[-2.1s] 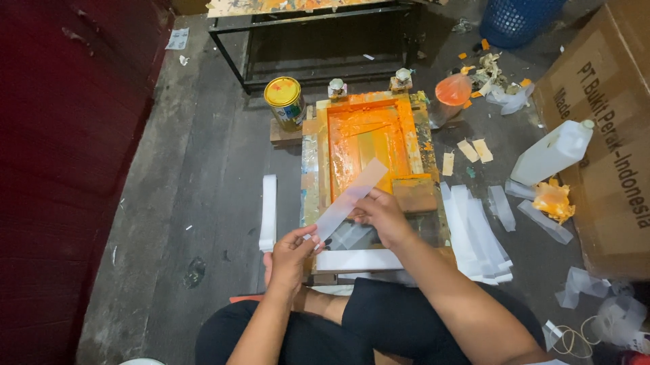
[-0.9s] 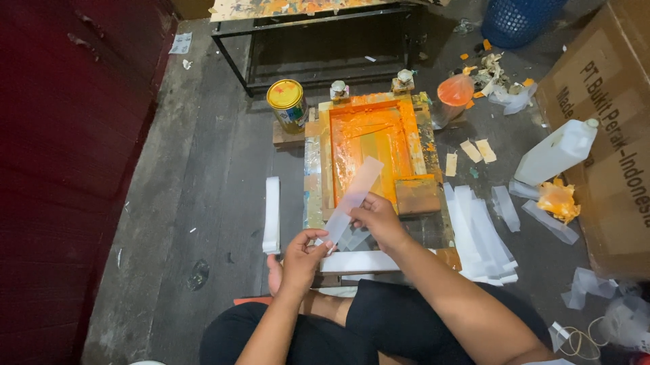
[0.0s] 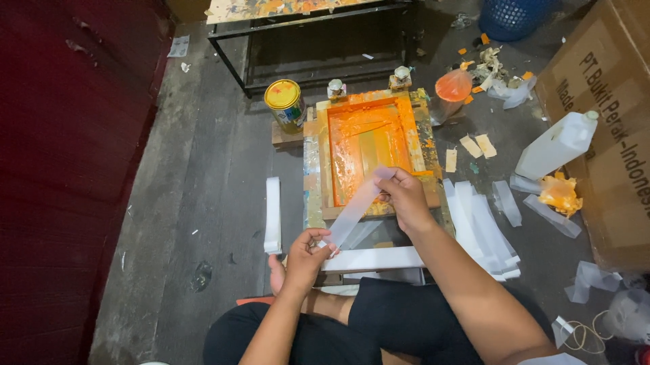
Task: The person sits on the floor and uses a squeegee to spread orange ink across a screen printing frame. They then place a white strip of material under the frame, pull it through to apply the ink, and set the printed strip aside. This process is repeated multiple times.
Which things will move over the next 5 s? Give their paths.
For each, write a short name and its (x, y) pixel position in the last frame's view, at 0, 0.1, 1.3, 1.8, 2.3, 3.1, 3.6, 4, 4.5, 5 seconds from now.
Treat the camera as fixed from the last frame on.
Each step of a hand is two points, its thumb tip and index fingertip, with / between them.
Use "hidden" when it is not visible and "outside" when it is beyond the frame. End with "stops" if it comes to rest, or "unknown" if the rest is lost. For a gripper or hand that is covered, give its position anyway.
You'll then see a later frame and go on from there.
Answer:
translucent white strip: (355, 208) (356, 208) (351, 204) (348, 203) (350, 205) (350, 206) (358, 234) (300, 230) (254, 207) (263, 209)
left hand: (333, 245)/(329, 233) (333, 246)/(328, 233) (319, 240)/(316, 232) (316, 238)/(313, 235) (318, 236)/(317, 227) (328, 250)/(324, 244) (335, 274)/(334, 263) (273, 260)/(283, 252) (253, 242)/(255, 235) (262, 238)/(265, 230)
right hand: (374, 181)/(375, 173) (378, 179)/(378, 170) (387, 175)/(384, 169) (389, 175)/(387, 171) (386, 181)/(387, 171) (344, 220)/(340, 208) (384, 206)/(379, 210) (316, 208)/(315, 200) (251, 179)/(246, 170) (258, 176)/(257, 175)

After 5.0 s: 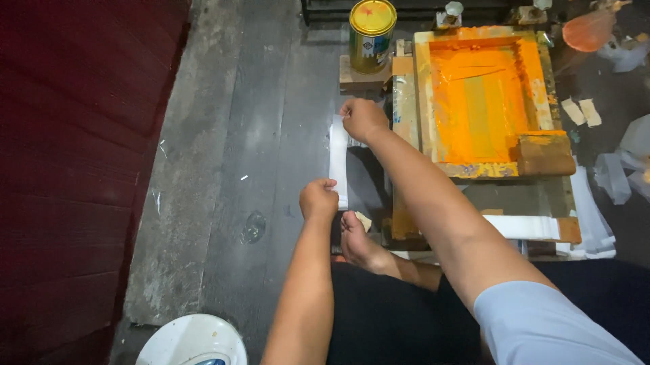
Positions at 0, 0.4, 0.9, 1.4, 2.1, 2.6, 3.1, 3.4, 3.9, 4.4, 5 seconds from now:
translucent white strip: (338, 160) (339, 164) (337, 168) (337, 169) (337, 172) (339, 163) (346, 176) stops
left hand: (331, 194)/(333, 185) (335, 197)/(335, 186) (336, 198)/(329, 191) (349, 200)/(327, 192) (340, 202)/(330, 193) (351, 190)/(332, 177) (460, 240)/(433, 211) (462, 246)/(454, 225) (462, 258)/(457, 229) (444, 249)/(441, 228) (445, 253)/(445, 227)
right hand: (347, 119)/(342, 119) (347, 125)/(345, 128) (343, 131)/(343, 122) (322, 139)/(343, 124) (324, 142)/(336, 130) (347, 171)/(343, 136) (533, 244)/(530, 208) (588, 241)/(586, 210) (544, 259)/(537, 231) (537, 257)/(527, 232) (541, 257)/(533, 234)

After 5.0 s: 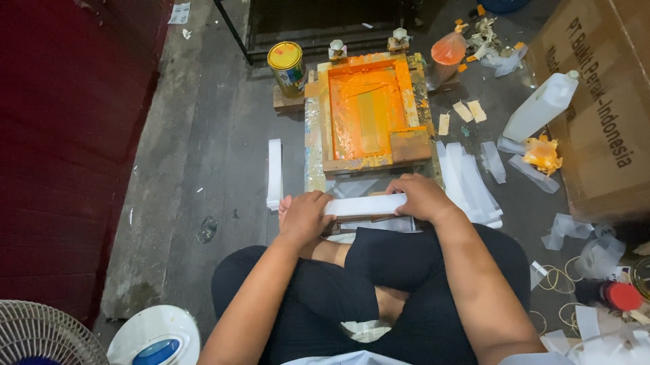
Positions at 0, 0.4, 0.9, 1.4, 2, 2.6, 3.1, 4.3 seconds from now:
translucent white strip: (366, 205) (365, 205) (366, 204) (369, 205) (370, 204) (367, 202) (366, 203) (351, 181)
left hand: (332, 218)/(332, 199) (331, 219)/(332, 200) (332, 217)/(333, 197) (329, 210)/(332, 201) (326, 208)/(329, 200) (325, 207)/(326, 199) (320, 202)/(323, 198) (316, 190)/(328, 186)
right hand: (397, 213)/(392, 196) (398, 214)/(394, 197) (399, 213)/(393, 195) (399, 213)/(392, 195) (405, 203)/(404, 197) (406, 198)/(402, 191) (408, 197)/(405, 193) (392, 184)/(393, 164)

